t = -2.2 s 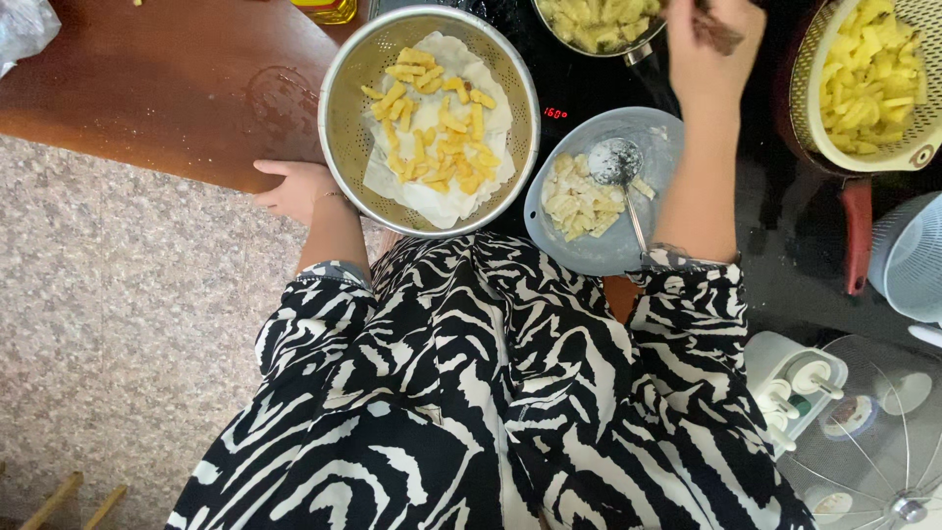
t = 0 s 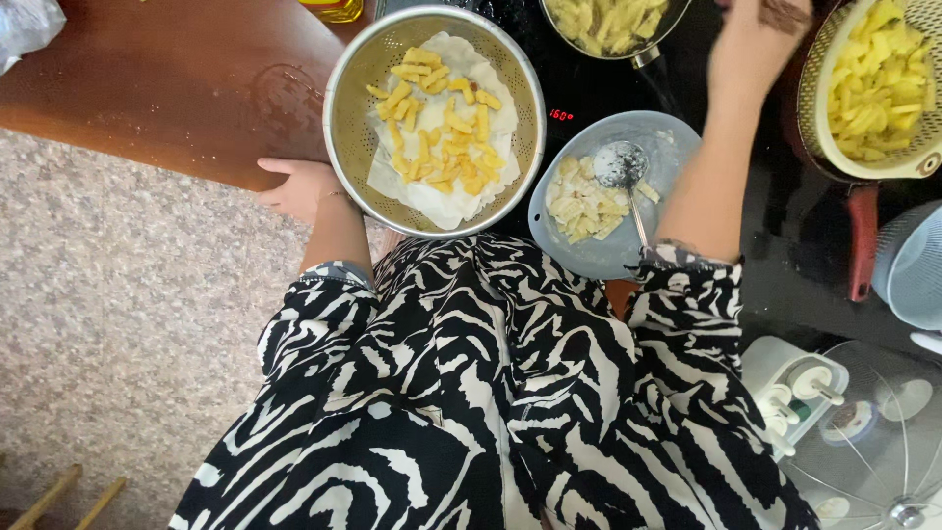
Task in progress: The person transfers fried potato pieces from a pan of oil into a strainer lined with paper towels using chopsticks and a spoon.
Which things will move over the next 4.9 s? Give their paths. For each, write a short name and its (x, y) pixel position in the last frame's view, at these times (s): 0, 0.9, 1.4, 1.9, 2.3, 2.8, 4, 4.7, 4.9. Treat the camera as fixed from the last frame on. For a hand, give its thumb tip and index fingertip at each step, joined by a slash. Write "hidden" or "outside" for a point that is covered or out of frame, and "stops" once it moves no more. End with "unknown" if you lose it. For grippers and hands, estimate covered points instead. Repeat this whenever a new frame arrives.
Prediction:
pair of wooden chopsticks: hidden (644, 42) (730, 17) (689, 5) (670, 36) (729, 13) (533, 128) (560, 143) (679, 79)
left hand: (257, 163)/(261, 193) (259, 162)/(265, 192) (259, 159)/(265, 192) (260, 159)/(258, 195) (259, 157)/(257, 193) (258, 159)/(256, 195) (259, 162)/(265, 193) (279, 156)/(275, 184) (276, 162)/(280, 187)

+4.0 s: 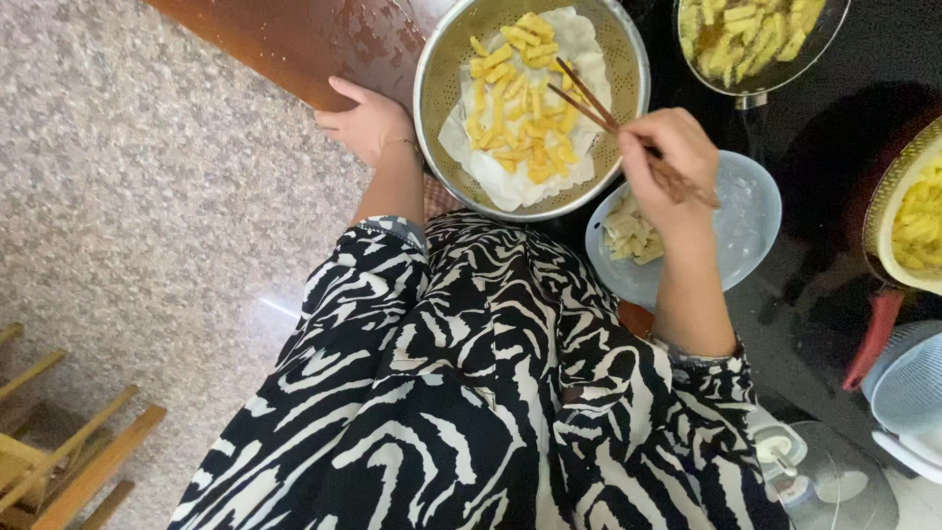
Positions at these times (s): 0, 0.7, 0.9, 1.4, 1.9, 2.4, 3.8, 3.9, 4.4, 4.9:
pair of wooden chopsticks: (630, 140) (649, 162) (783, 137) (786, 121) (808, 144) (687, 143) (834, 59) (836, 46) (785, 42) (764, 56)
left hand: (328, 81)/(317, 115) (346, 81)/(329, 107) (341, 85)/(331, 112) (336, 84)/(328, 110) (334, 88)/(331, 113) (343, 78)/(335, 106) stops
right hand: (623, 132)/(620, 141) (678, 155)/(660, 170) (828, 146)/(796, 165) (809, 118)/(794, 139) (835, 141)/(819, 165) (711, 143)/(694, 149) (869, 60)/(847, 74) (864, 41)/(843, 63) (829, 42)/(805, 69) (804, 46)/(777, 66)

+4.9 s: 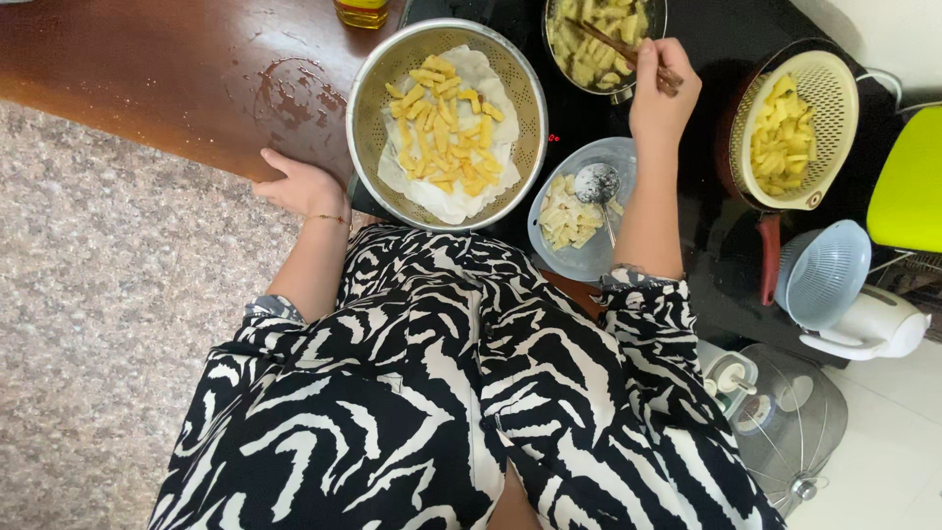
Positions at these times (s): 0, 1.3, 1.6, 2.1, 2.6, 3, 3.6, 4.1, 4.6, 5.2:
pair of wooden chopsticks: (630, 54) (686, 47) (699, 65) (596, 100) (684, 24) (669, 14) (700, 66) (633, 104) (653, 93) (672, 90)
fried potato piece: hidden (640, 21) (654, 40) (508, 74) hidden hidden hidden hidden hidden hidden
fried potato piece: hidden hidden hidden hidden hidden hidden (641, 31) (535, 74) hidden hidden
right hand: (657, 41)/(642, 61) (713, 34)/(705, 59) (723, 51)/(715, 74) (631, 88)/(620, 97) (701, 16)/(690, 32) outside/(663, 9) (720, 50)/(713, 73) (658, 95)/(652, 102) (656, 94)/(662, 105) (689, 86)/(687, 106)

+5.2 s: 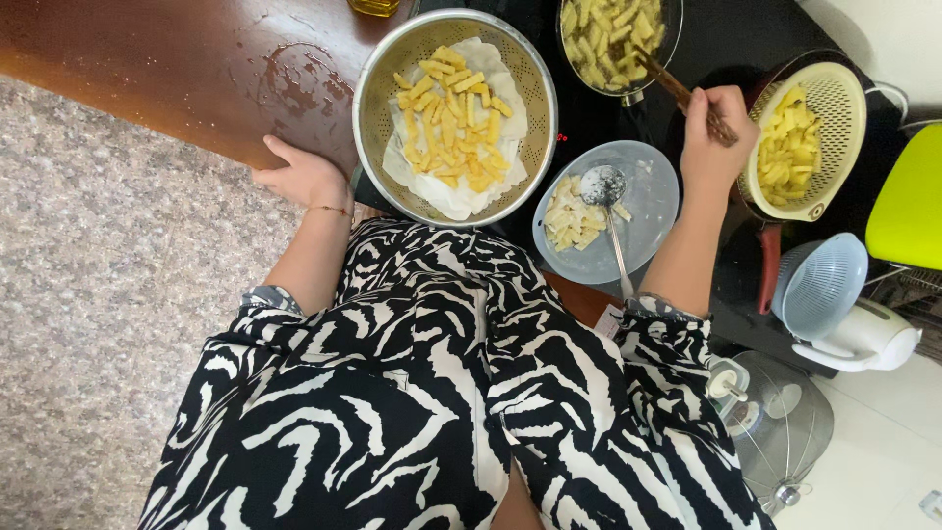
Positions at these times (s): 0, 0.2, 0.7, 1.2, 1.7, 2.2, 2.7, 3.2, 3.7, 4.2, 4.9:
pair of wooden chopsticks: (683, 94) (691, 99) (656, 110) (677, 67) (675, 71) (698, 74) (718, 94) (631, 107) (656, 71) (687, 84) (686, 112)
fried potato piece: hidden hidden hidden hidden hidden (646, 30) (658, 61) hidden hidden hidden hidden
right hand: (700, 91)/(698, 111) (710, 96)/(707, 112) (681, 97)/(671, 106) (708, 59)/(693, 78) (688, 67)/(687, 89) (720, 63)/(714, 87) (746, 79)/(735, 99) (679, 93)/(662, 108) (671, 59)/(669, 81) (727, 81)/(708, 95) (702, 100)/(690, 122)

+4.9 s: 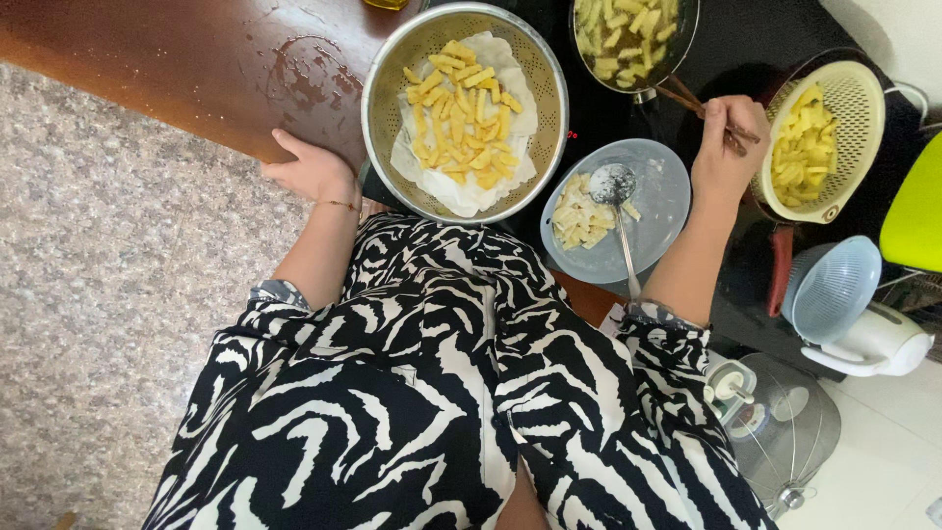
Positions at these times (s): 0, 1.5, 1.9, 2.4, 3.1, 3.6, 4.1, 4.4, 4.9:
pair of wooden chopsticks: (699, 109) (670, 100) (705, 99) (655, 121) (660, 94) (691, 49) (690, 68) (687, 93) (638, 60)
fried potato piece: hidden (635, 67) (653, 55) (564, 70) hidden hidden hidden hidden hidden
right hand: (716, 97)/(703, 119) (679, 92)/(682, 116) (726, 83)/(715, 111) (693, 110)/(673, 130) (703, 81)/(664, 92) (712, 42)/(699, 67) (714, 53)/(697, 74) (730, 68)/(691, 96) (649, 77)/(655, 81)

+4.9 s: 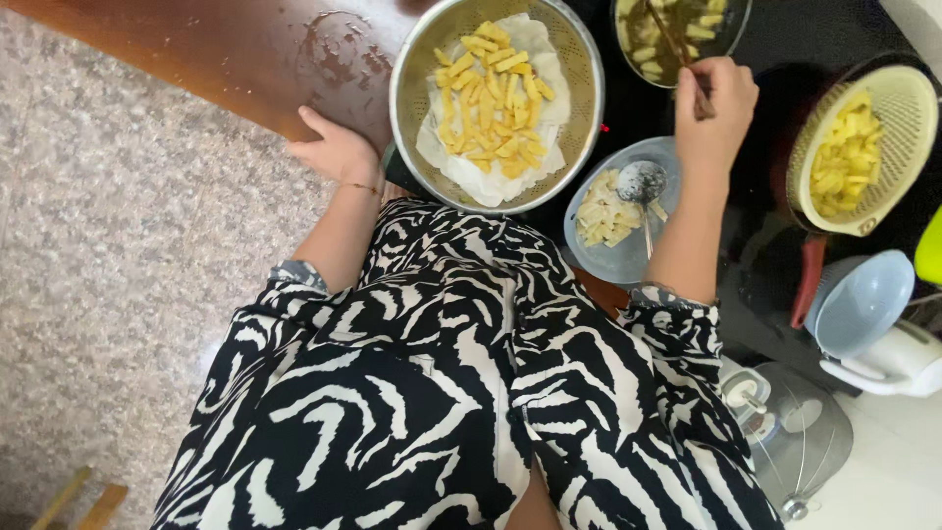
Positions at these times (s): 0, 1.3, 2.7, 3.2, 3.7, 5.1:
pair of wooden chopsticks: (677, 53) (687, 37) (736, 72) (748, 76) (596, 122) (734, 86)
pale fried potato piece: hidden hidden hidden hidden (473, 92) (428, 95)
right hand: (688, 72)/(694, 76) (691, 46)/(686, 59) (758, 73)/(742, 93) (780, 79)/(763, 95) (634, 114)/(629, 125) (757, 80)/(741, 94)

